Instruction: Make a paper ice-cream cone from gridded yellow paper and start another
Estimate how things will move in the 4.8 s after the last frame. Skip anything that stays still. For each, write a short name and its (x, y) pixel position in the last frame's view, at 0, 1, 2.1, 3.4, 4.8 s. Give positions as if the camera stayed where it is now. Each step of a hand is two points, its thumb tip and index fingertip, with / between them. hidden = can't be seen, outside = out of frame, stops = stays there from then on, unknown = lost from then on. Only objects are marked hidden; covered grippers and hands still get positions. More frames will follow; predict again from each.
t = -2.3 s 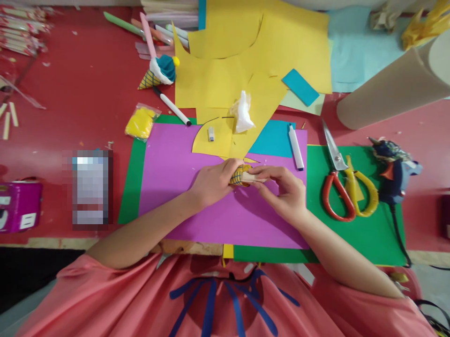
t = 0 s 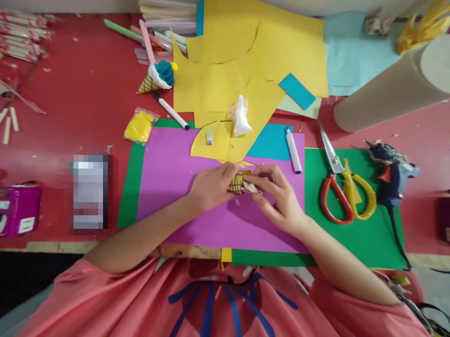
left hand: (239, 188)/(241, 168) (238, 185)/(237, 173) (240, 185)/(238, 176) (246, 187)/(238, 184) (246, 186)/(237, 184)
right hand: (253, 192)/(242, 182) (253, 189)/(243, 181) (244, 201)/(233, 187) (241, 205)/(231, 190) (244, 204)/(231, 190)

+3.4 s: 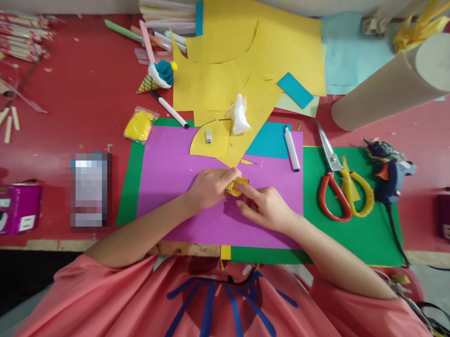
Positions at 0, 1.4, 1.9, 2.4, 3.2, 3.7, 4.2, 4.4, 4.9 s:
gridded yellow paper cone: (236, 186) (237, 187) (236, 187) (236, 186) (227, 159) (226, 152) (210, 144) (189, 152) (189, 152)
beige tissue roll: (392, 86) (392, 86) (392, 86) (392, 86) (392, 86) (328, 132) (282, 166) (266, 177) (255, 170)
left hand: (244, 185)/(237, 182) (245, 184)/(236, 182) (244, 183)/(236, 180) (245, 182)/(237, 179) (237, 171)/(231, 153) (226, 161)/(231, 141) (210, 150)/(213, 127) (223, 172)/(226, 148) (232, 168)/(231, 155)
right hand: (240, 202)/(230, 188) (243, 201)/(230, 188) (244, 201)/(233, 191) (243, 203)/(228, 189) (286, 166)/(280, 156) unknown

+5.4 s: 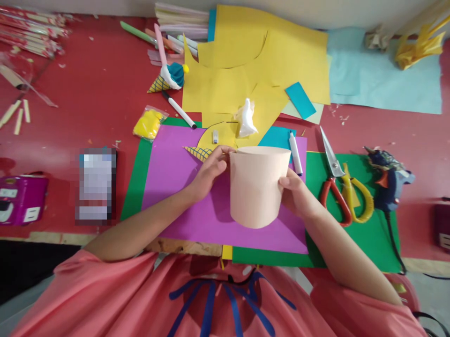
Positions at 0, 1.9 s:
left hand: (229, 162)/(232, 157) (241, 167)/(229, 172)

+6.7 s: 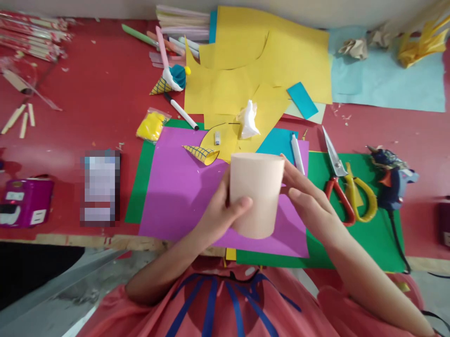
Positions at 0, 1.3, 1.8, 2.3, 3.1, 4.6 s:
gridded yellow paper cone: (202, 154) (202, 154) (202, 154) (202, 154) (216, 155) (243, 177)
beige tissue roll: (255, 194) (275, 204) (399, 114) (398, 89) stops
beige tissue piece: hidden (232, 196) (229, 206) (236, 212) (266, 164) (260, 186)
left hand: (251, 198)/(244, 166) (240, 179)/(235, 188) (221, 192)/(217, 202) (238, 208)/(232, 214) (219, 166)/(222, 150) (237, 186)/(245, 169)
right hand: (284, 191)/(277, 158) (290, 187)/(268, 171) (430, 132)/(379, 128) unknown

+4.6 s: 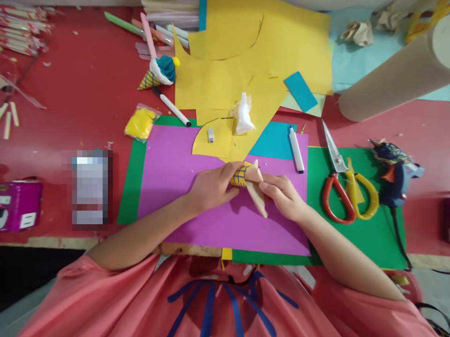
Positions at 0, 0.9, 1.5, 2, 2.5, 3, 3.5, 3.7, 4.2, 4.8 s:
gridded yellow paper cone: (238, 175) (236, 176) (241, 179) (242, 179) (240, 178) (239, 178) (237, 186) (238, 190) (236, 187) (236, 183)
beige tissue piece: (255, 184) (255, 188) (258, 185) (258, 182) (252, 178) (247, 176) (247, 183) (250, 186) (250, 183) (250, 179)
left hand: (232, 185)/(241, 166) (232, 185)/(241, 167) (236, 187)/(244, 169) (238, 188)/(244, 169) (237, 187)/(244, 168) (240, 187)/(243, 168) (242, 191)/(247, 175) (244, 195)/(248, 180) (248, 197)/(249, 177) (248, 193)/(248, 174)
right hand: (258, 182)/(241, 179) (245, 210)/(237, 179) (252, 191)/(244, 184) (256, 187)/(254, 196) (255, 187)/(255, 184) (248, 195)/(238, 177) (249, 190)/(246, 184) (249, 190)/(252, 190) (244, 197)/(249, 189) (247, 195)/(247, 189)

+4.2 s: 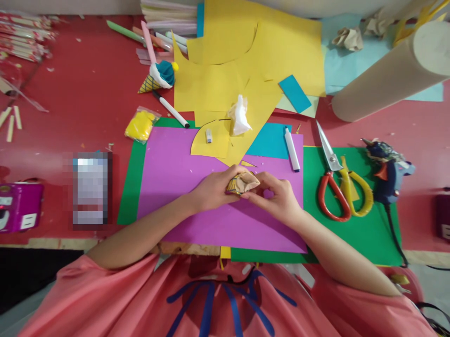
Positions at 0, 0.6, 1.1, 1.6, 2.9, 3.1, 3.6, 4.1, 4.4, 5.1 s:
gridded yellow paper cone: (234, 185) (234, 182) (236, 176) (238, 179) (233, 176) (235, 177) (235, 186) (234, 181) (235, 182) (235, 178)
beige tissue piece: (247, 182) (247, 177) (249, 166) (250, 166) (242, 166) (241, 170) (236, 186) (233, 184) stops
left hand: (245, 195)/(247, 176) (245, 191)/(246, 174) (245, 186)/(245, 173) (245, 190)/(248, 174) (246, 185)/(245, 167) (244, 189)/(244, 171) (246, 196)/(244, 182) (242, 190)/(239, 181) (241, 191)/(240, 181) (241, 190)/(235, 180)
right hand: (241, 195)/(246, 187) (244, 192)/(245, 187) (251, 189)/(245, 184) (247, 189)/(245, 183) (248, 199)/(238, 171) (248, 199)/(235, 177) (245, 203)/(235, 192) (245, 202)/(233, 192) (242, 204)/(231, 186) (245, 197)/(231, 190)

